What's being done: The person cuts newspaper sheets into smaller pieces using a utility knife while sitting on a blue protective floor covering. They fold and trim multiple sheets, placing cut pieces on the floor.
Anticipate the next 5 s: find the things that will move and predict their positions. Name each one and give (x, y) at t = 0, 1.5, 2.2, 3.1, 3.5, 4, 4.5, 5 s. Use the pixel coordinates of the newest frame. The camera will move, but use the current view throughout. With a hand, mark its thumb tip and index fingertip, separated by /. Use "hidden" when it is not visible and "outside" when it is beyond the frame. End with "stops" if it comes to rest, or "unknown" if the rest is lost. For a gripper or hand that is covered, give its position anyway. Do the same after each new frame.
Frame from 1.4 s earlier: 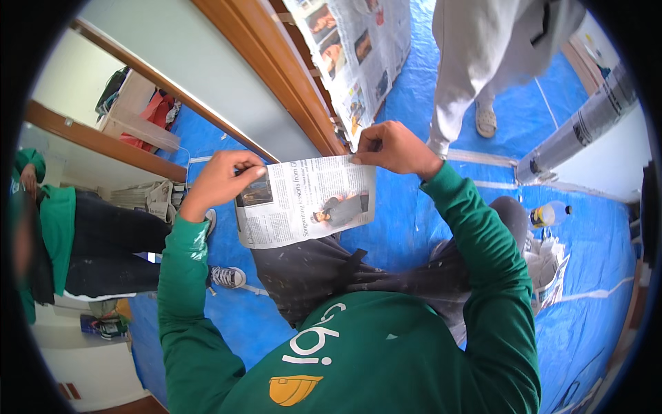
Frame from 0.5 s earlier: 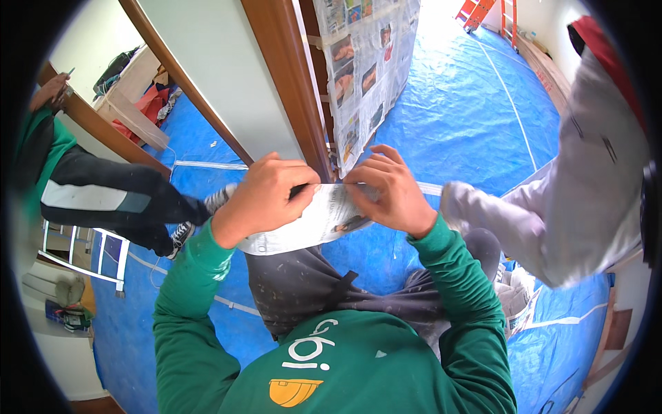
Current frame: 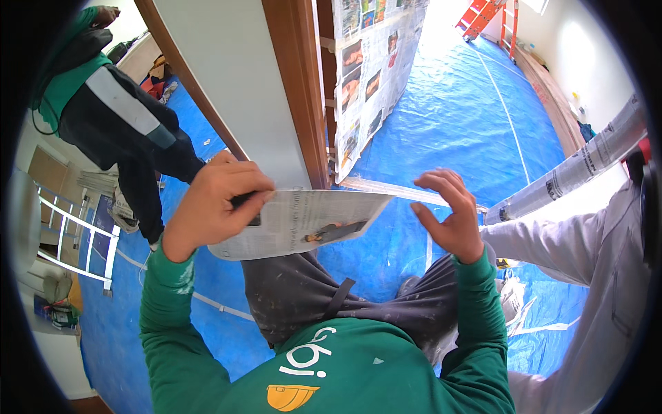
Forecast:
folded newspaper sheet: (300, 220) (332, 218) (438, 147) (429, 205) (430, 204) (436, 203) (469, 216) (489, 240)
left hand: (265, 196)/(268, 191) (271, 192)/(274, 190) (388, 100)/(388, 98) (415, 170)/(419, 159) (419, 168)/(421, 165) (420, 170)/(424, 169) (409, 209)/(412, 208) (402, 255)/(403, 252)
right hand: (417, 201)/(419, 189) (454, 219)/(459, 207) (504, 130)/(498, 124) (429, 163)/(428, 156) (443, 165)/(444, 155) (454, 161)/(453, 154) (518, 154)/(518, 151) (572, 177)/(570, 171)

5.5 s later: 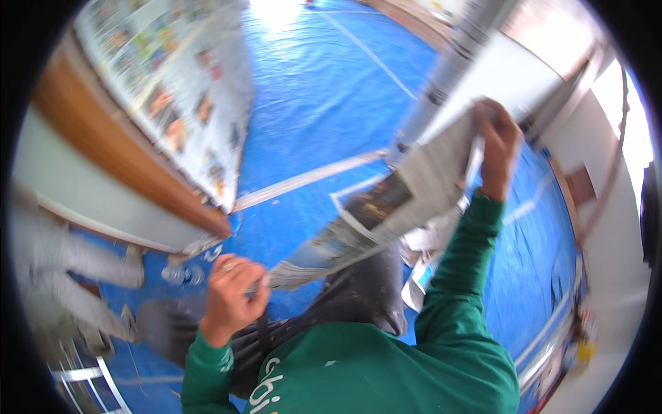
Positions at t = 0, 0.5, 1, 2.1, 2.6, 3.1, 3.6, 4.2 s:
folded newspaper sheet: (381, 207) (378, 214) (341, 226) (304, 241) (299, 251) (311, 251) (304, 239) (349, 215)
yellow and black utility knife: hidden hidden hidden hidden hidden hidden (422, 216) (406, 217)
left hand: (262, 278)/(262, 277) (202, 275)/(203, 270) (264, 221)/(269, 220) (212, 210)/(207, 194) (201, 235)/(192, 215) (229, 289)/(205, 273) (208, 272)/(173, 268) (390, 242)/(394, 222)
right hand: (476, 106)/(477, 100) (475, 150)/(472, 146) (419, 212)/(415, 212) (451, 250)/(452, 245) (438, 261)/(438, 261) (415, 251)/(419, 249) (427, 208)/(423, 202) (410, 215)/(398, 210)

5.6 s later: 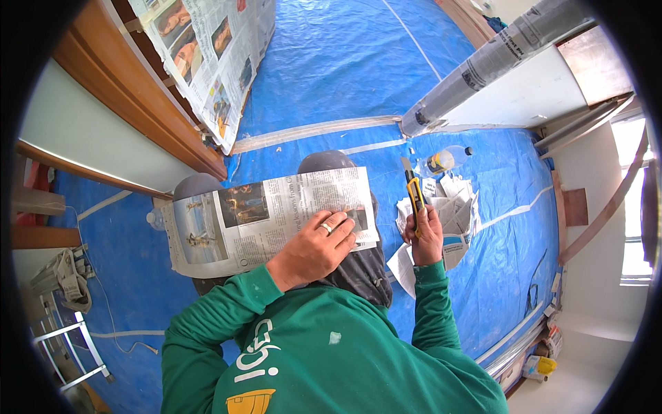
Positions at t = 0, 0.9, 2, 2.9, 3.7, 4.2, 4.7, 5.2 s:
yellow and black utility knife: (415, 195) (402, 223) (392, 175) (393, 172) (393, 175) (390, 172) stops
left hand: (349, 247)/(351, 234) (337, 241)/(337, 229) (361, 240)/(360, 203) (361, 239)/(361, 203) (362, 229)/(362, 190) (361, 228)/(360, 191) (361, 227)/(359, 194) (360, 225)/(364, 197)
right hand: (423, 209)/(416, 207) (413, 237)/(410, 216) (404, 187)/(401, 166) (406, 181)/(403, 162) (403, 186)/(400, 167) (400, 183)/(397, 164) stops

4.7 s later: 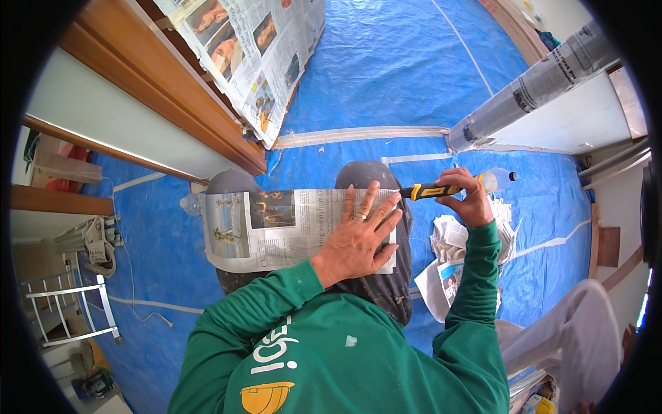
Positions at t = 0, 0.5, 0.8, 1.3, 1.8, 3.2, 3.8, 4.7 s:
yellow and black utility knife: (428, 191) (427, 190) (433, 186) (447, 206) (446, 228) (424, 177) (424, 176) (416, 169)
left hand: (393, 247)/(397, 213) (393, 245)/(401, 217) (393, 244)/(401, 215) (388, 276)/(388, 232) (375, 256)/(378, 246) (396, 251)/(400, 219) stops
right hand: (437, 204)/(436, 184) (437, 202)/(436, 183) (443, 198)/(443, 179) (451, 222)/(455, 203) (448, 244)/(453, 224) (437, 188)/(432, 167) (433, 188)/(426, 167) (431, 177)/(421, 157)

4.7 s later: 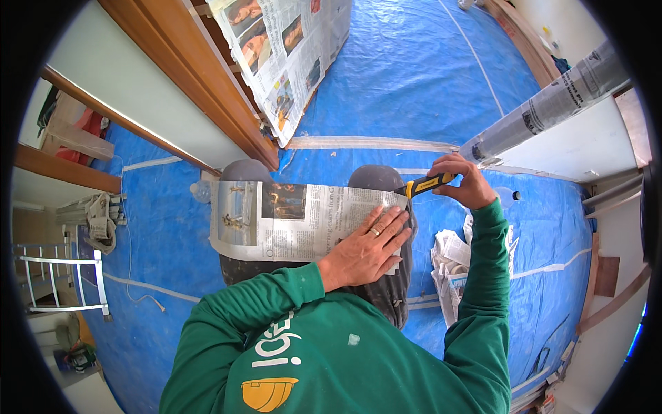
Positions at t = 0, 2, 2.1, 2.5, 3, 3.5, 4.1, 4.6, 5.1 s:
yellow and black utility knife: (425, 184) (386, 175) (384, 174) (373, 170) (358, 167) (342, 162) (331, 161) (328, 161) (326, 159)
left hand: (399, 259)/(407, 230) (403, 260)/(412, 230) (403, 260)/(412, 230) (402, 256)/(413, 226) (404, 255)/(415, 224) (406, 255)/(417, 225) (403, 263)/(412, 232) (343, 235)/(336, 198) (355, 234)/(344, 194)
right hand: (438, 194)/(431, 174) (405, 182)/(392, 163) (403, 182)/(390, 162) (393, 176)/(379, 158) (376, 173)/(364, 155) (362, 168)/(347, 150) (350, 169)/(335, 148) (344, 169)/(330, 148) (342, 165)/(327, 146)

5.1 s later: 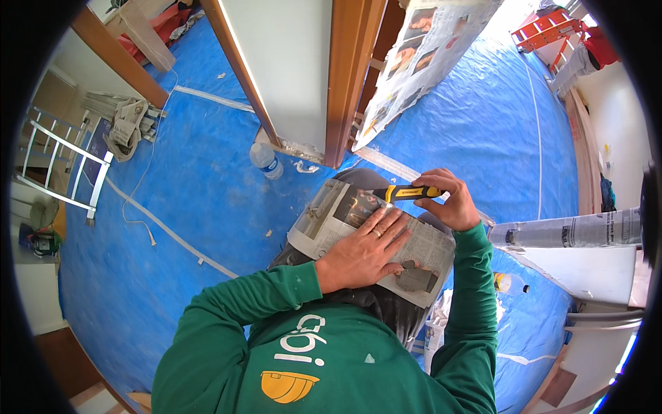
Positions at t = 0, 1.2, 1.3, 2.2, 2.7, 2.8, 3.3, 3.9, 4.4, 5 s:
folded newspaper sheet: (367, 238) (371, 248) (372, 250) (397, 256) (404, 259) (408, 260) (392, 255) (392, 255) (385, 243) (379, 237)
yellow and black utility knife: (407, 193) (419, 221) (420, 226) (414, 302) (404, 304) (399, 301) (399, 303) (452, 314) (439, 302) (444, 310)
left hand: (401, 269)/(406, 230) (345, 195)/(350, 191) (347, 195)/(354, 192) (450, 226)/(451, 233) (467, 227)/(467, 232) (468, 220)/(472, 223) (380, 241)/(383, 235) (401, 230)/(413, 207) (386, 222)/(397, 195) (388, 218)/(408, 186)
right hand: (417, 205)/(414, 183) (429, 238)/(429, 217) (428, 243)/(431, 224) (406, 317)/(420, 303) (396, 319)/(404, 303) (392, 319)/(401, 302) (391, 318)/(399, 304) (438, 328)/(447, 315) (428, 316)/(447, 303) (434, 318)/(450, 309)

